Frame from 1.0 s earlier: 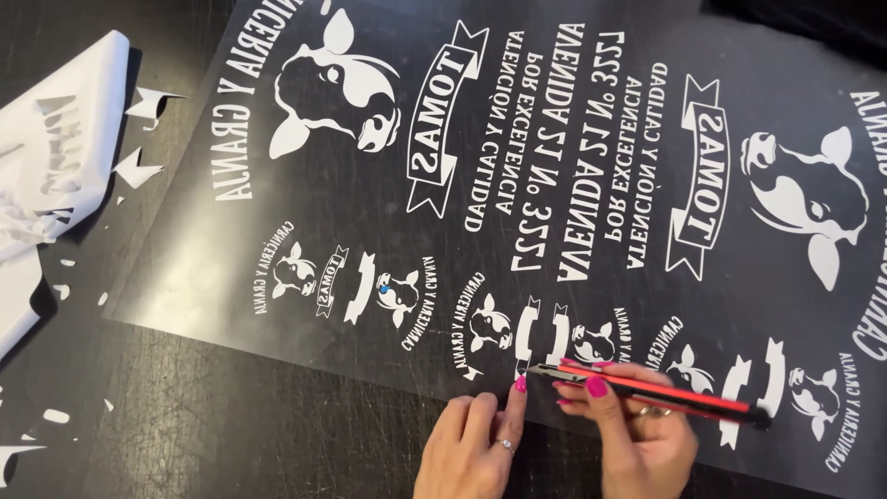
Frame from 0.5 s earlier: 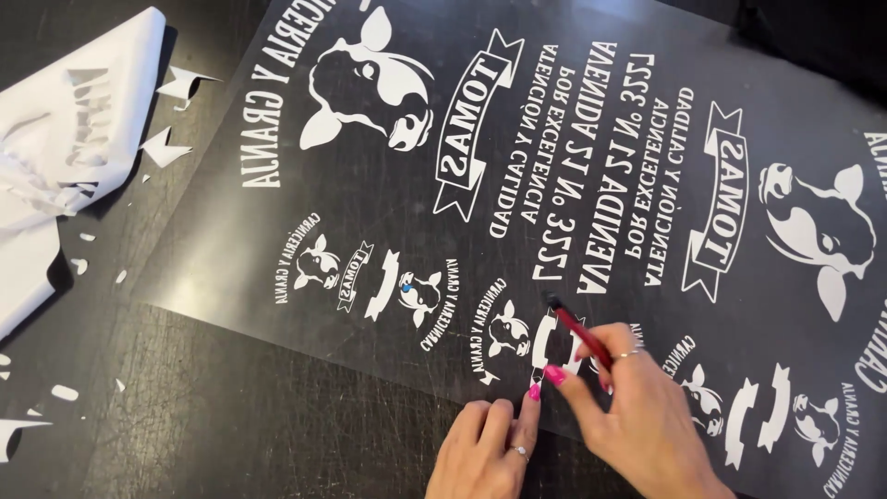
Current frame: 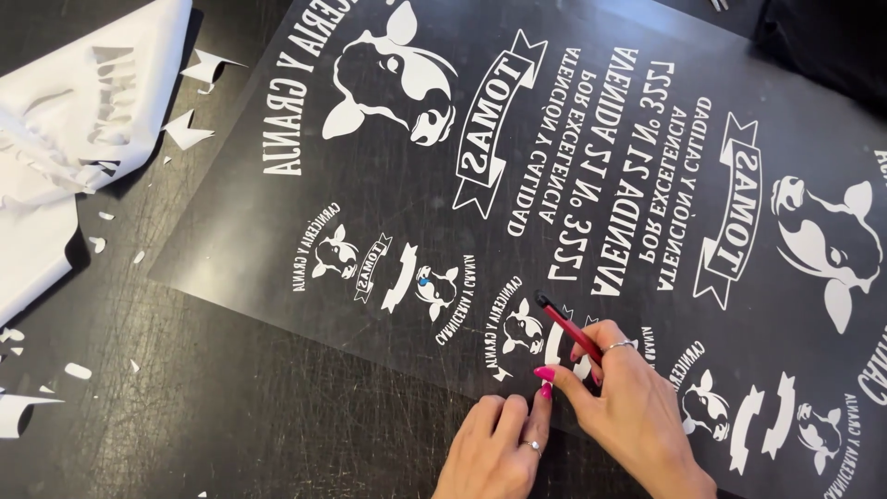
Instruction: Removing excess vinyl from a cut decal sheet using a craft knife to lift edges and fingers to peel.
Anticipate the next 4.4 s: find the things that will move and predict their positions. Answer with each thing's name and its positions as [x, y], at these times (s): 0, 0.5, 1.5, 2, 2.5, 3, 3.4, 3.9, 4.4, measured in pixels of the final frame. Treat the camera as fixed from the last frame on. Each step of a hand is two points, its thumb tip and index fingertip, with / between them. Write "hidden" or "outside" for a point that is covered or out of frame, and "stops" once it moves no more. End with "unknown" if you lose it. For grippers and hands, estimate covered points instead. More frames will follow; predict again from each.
red and black craft knife: [577, 334] [603, 322] [554, 452] [554, 452] [550, 475] [546, 496] [536, 388] [455, 478] outside
small white vinyl scrap: [547, 384] hidden hidden hidden hidden [473, 467] [437, 430] [427, 439] [120, 414]
left hand: [526, 411]/[544, 381] [512, 406]/[535, 381] [537, 378]/[549, 369] [536, 393]/[535, 383] [520, 384]/[570, 363] [495, 437]/[514, 434] [449, 395]/[475, 379] [435, 386]/[472, 394] [188, 392]/[98, 327]
right hand: [543, 366]/[583, 367] [569, 349]/[590, 355] [596, 408]/[571, 387] [578, 401]/[573, 396] [546, 496]/[542, 463] [535, 466]/[533, 430] [517, 385]/[529, 380] [431, 458]/[430, 459] [401, 467]/[375, 457]

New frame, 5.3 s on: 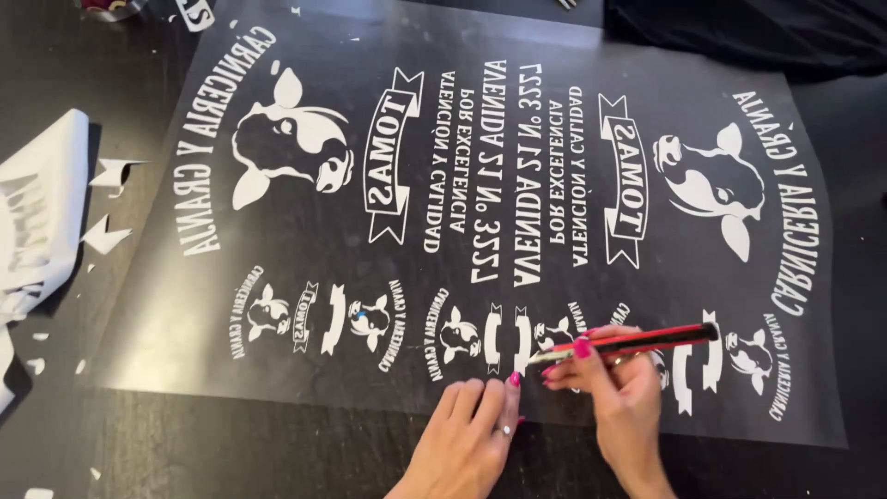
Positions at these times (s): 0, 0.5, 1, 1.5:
left hand: [512, 399]/[511, 381] [518, 382]/[505, 382] stops
right hand: [582, 347]/[589, 339] [575, 346]/[581, 353] [576, 346]/[583, 347] [577, 347]/[579, 355]

